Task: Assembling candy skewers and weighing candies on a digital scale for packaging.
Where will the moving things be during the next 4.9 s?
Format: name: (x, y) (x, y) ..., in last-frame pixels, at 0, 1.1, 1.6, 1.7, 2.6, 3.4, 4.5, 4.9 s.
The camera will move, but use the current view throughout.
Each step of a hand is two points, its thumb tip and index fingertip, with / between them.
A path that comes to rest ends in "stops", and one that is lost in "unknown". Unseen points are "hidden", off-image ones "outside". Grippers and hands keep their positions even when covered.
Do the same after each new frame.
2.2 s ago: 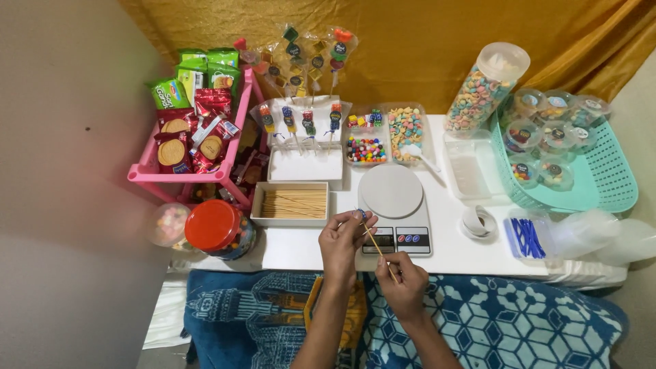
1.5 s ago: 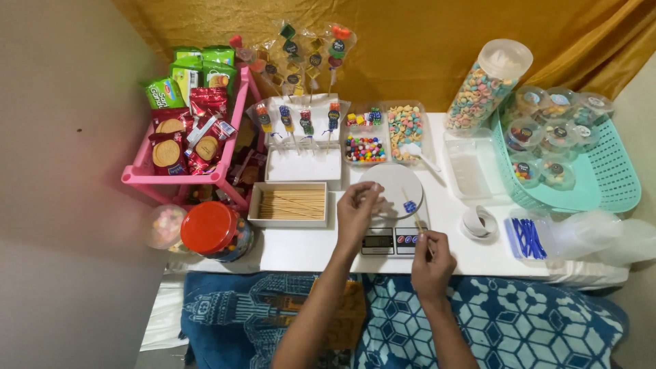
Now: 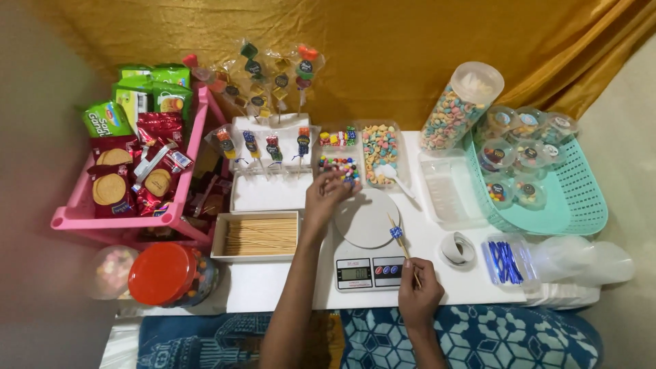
wooden skewer: (404, 249) (364, 283) (367, 278) (368, 274) (369, 263) (363, 262) stops
blue dice candy: (396, 233) (350, 269) (356, 262) (357, 259) (359, 244) (355, 249) stops
blue dice candy: hidden (337, 242) (340, 236) (341, 236) (350, 230) (342, 223) stops
left hand: (350, 185)/(344, 174) (334, 243)/(335, 233) (343, 236)/(343, 227) (345, 237)/(345, 227) (353, 230)/(357, 227) (342, 225)/(346, 222) (343, 228)/(348, 226) (342, 228)/(348, 227)
right hand: (407, 263)/(405, 263) (370, 294)/(370, 301) (374, 291)/(370, 294) (375, 288)/(372, 292) (372, 273)/(366, 269) (369, 277)/(363, 271) (368, 279)/(363, 272) (366, 281)/(360, 275)

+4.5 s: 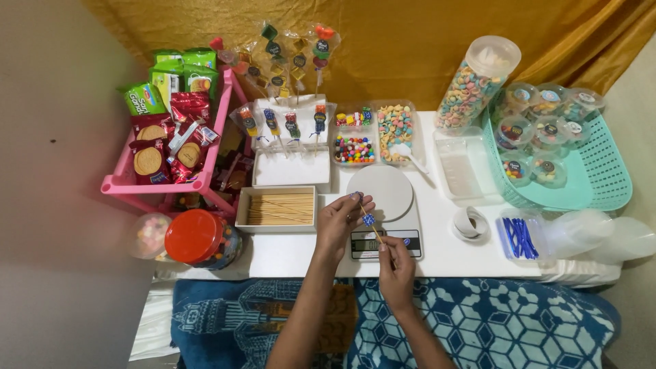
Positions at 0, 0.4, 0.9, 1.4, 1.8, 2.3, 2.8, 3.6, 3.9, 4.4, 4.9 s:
blue dice candy: (358, 196) (357, 196) (359, 196) (358, 196) (359, 197) (360, 197) (366, 199) (367, 202) (374, 212) (376, 214) (374, 209)
left hand: (358, 197)/(363, 196) (357, 197)/(363, 197) (361, 199)/(368, 199) (357, 197)/(365, 198) (361, 198)/(368, 202) (364, 197)/(367, 205) (370, 200)/(376, 204) (371, 203)/(377, 205) (378, 212)/(384, 214) (374, 210)/(380, 206) (384, 219)/(387, 217)

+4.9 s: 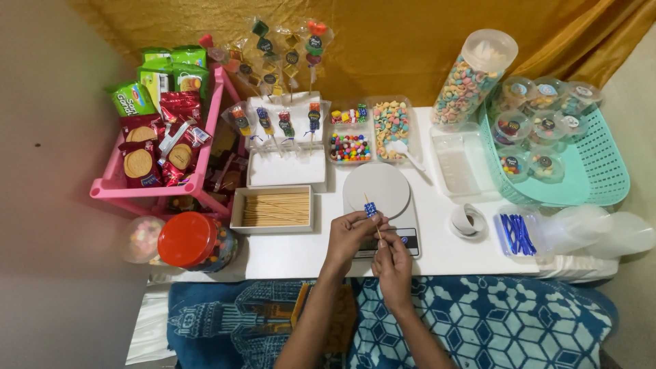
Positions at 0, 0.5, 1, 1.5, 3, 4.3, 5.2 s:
left hand: (380, 217)/(383, 215) (378, 214)/(381, 213) (369, 207)/(371, 202) (370, 208)/(371, 203) (376, 209)/(375, 207) (352, 112)/(356, 111) (352, 112)/(357, 111)

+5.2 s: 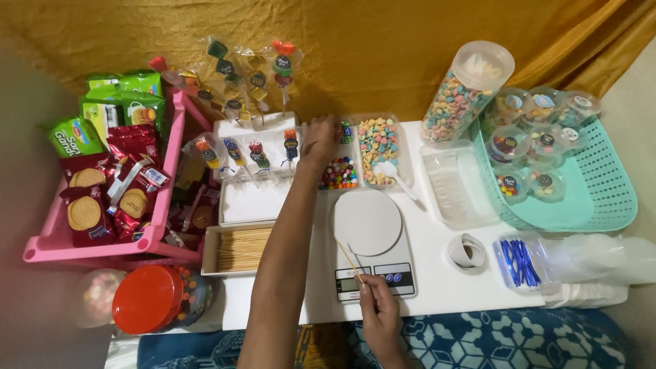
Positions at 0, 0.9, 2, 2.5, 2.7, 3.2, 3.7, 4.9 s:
wooden skewer: (355, 270) (357, 273) (356, 288) (362, 286) (361, 279) (365, 277) (364, 270) (388, 253)
red dice candy: hidden (330, 233) (336, 241) (343, 248) (353, 255) (362, 262) (361, 255) (382, 237)
left hand: (332, 131)/(338, 129) (327, 231)/(338, 231) (334, 241)/(339, 242) (344, 249)/(347, 249) (353, 255)/(359, 255) (361, 264)/(363, 258) (360, 254)/(362, 251) (320, 140)/(321, 136)
right hand: (363, 287)/(356, 279) (364, 293)/(357, 289) (358, 302)/(352, 294) (365, 296)/(356, 291) (368, 294)/(356, 289) (371, 292)/(359, 288) (370, 289)/(360, 285) (395, 272)/(385, 270)

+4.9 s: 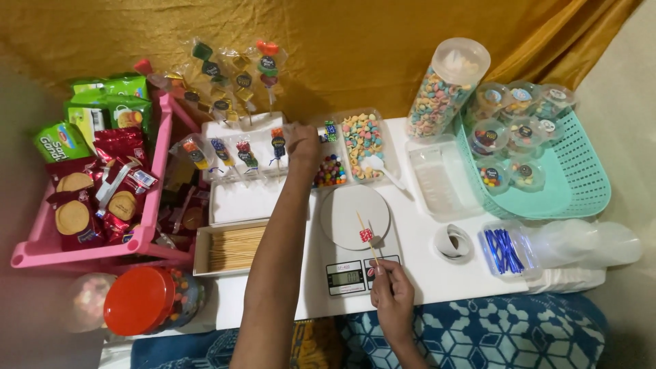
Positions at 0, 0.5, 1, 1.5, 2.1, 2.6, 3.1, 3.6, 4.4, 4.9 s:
wooden skewer: (372, 250) (372, 249) (370, 248) (366, 249) (359, 256) (354, 261) (352, 265) stops
red dice candy: (366, 235) (365, 236) (364, 234) (360, 235) (349, 244) (344, 247) (340, 251) stops
left hand: (305, 141)/(306, 137) (302, 134)/(309, 145) (311, 136)/(316, 134) (322, 132)/(327, 132) (324, 231)/(324, 227) (318, 233)/(319, 220) (317, 228)/(318, 223) (324, 234)/(325, 230) (324, 226)/(325, 217) (325, 226)/(325, 220)
right hand: (379, 268)/(370, 267) (379, 268)/(370, 267) (377, 267)/(369, 265) (374, 269)/(367, 266) (367, 274)/(359, 272) (362, 279)/(353, 277) (361, 283)/(352, 281) stops

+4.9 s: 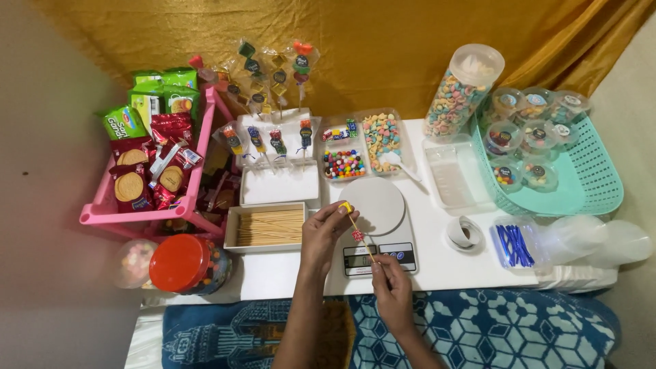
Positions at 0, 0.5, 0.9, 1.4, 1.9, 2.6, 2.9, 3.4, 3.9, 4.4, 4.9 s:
yellow dice candy: (346, 207) (350, 209) (348, 208) (347, 207) (348, 209) (349, 209) (351, 210) (351, 210) (353, 214) (352, 214) (359, 219)
left hand: (346, 210)/(346, 205) (349, 212)/(350, 206) (348, 209)/(350, 208) (345, 210)/(349, 206) (349, 210)/(350, 206) (349, 210)/(350, 206) (352, 210)/(354, 211) (352, 211)/(354, 213) (354, 216)/(355, 218) (354, 215)/(359, 207) (358, 212)/(362, 212)

